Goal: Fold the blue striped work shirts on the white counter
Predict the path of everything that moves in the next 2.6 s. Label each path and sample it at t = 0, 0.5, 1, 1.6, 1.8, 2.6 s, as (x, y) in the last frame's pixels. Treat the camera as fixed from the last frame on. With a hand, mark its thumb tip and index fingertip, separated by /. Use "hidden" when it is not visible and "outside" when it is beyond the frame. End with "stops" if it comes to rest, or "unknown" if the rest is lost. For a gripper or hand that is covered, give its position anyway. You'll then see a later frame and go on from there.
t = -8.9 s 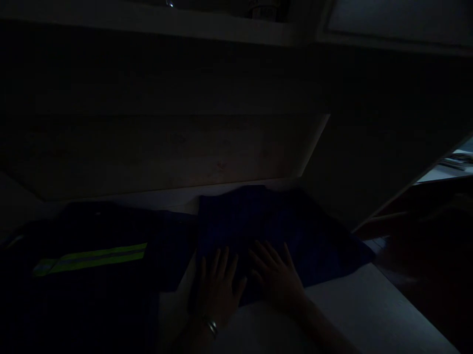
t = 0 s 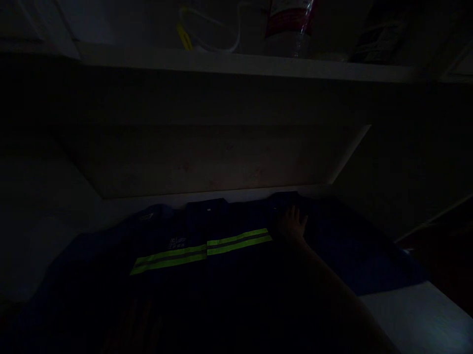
dark blue shirt with wide reflective stripe: (211, 285) (211, 285) (211, 285) (206, 300) (206, 305) (208, 307)
right hand: (279, 215)/(285, 208) (257, 220)/(259, 211) (242, 241)/(242, 228) (242, 249)/(239, 240) (242, 248)/(240, 236) (242, 248)/(240, 234)

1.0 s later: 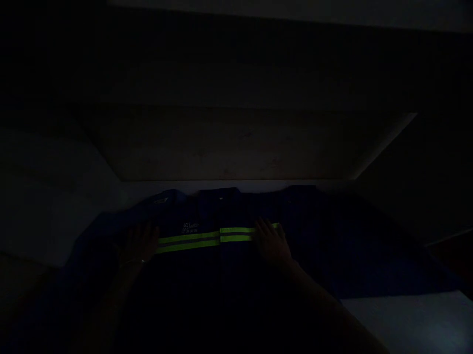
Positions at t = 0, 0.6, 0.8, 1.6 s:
dark blue shirt with wide reflective stripe: (220, 275) (220, 282) (220, 287) (222, 289)
right hand: (256, 231)/(256, 218) (255, 238)/(252, 230) (255, 238)/(253, 226) (255, 237)/(253, 224)

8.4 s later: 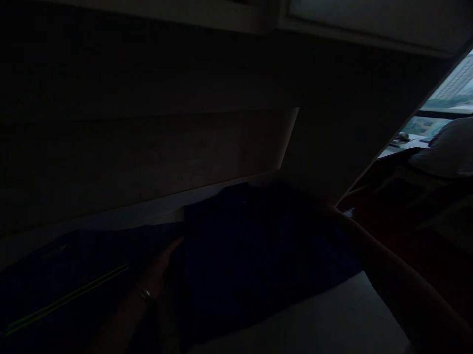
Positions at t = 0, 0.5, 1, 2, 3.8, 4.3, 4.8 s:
dark blue shirt with wide reflective stripe: (262, 261) (248, 246) (234, 257) stops
lighter blue shirt with thin stripes: (74, 300) (74, 300) (74, 300) (74, 300) outside (139, 353) (139, 344)
left hand: (187, 239)/(190, 244) (175, 216)/(171, 213) (171, 245)/(168, 230) outside unknown
right hand: (305, 204)/(305, 204) (306, 183)/(306, 182) (278, 204)/(278, 193) (121, 302)/(118, 302) (244, 251)/(250, 244) unknown

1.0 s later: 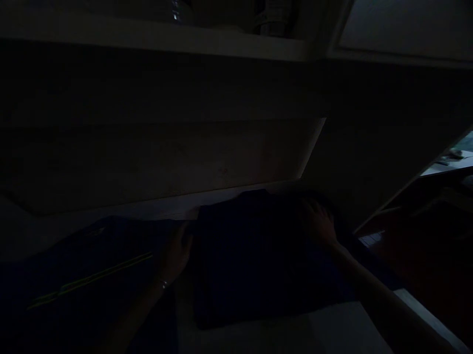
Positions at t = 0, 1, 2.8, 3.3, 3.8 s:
lighter blue shirt with thin stripes: (92, 290) (92, 290) (151, 348) (151, 338) (152, 327)
left hand: (194, 238)/(191, 225) outside unknown
right hand: (299, 213)/(299, 202) (150, 282)/(146, 282) (261, 255)/(268, 250) unknown

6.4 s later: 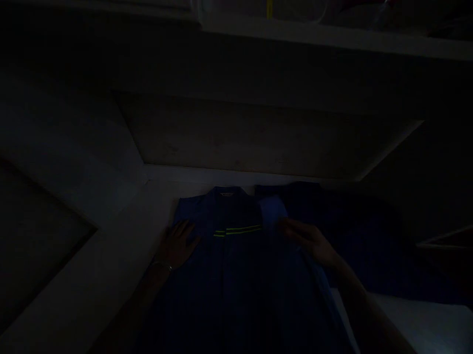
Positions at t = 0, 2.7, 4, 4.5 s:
lighter blue shirt with thin stripes: (229, 275) (229, 305) (217, 253) (269, 206)
left hand: (198, 237)/(195, 224) (106, 280)/(114, 250) unknown
right hand: (287, 227)/(281, 216) (334, 239)/(323, 221) (264, 219)/(260, 212) (368, 173)/(362, 164)

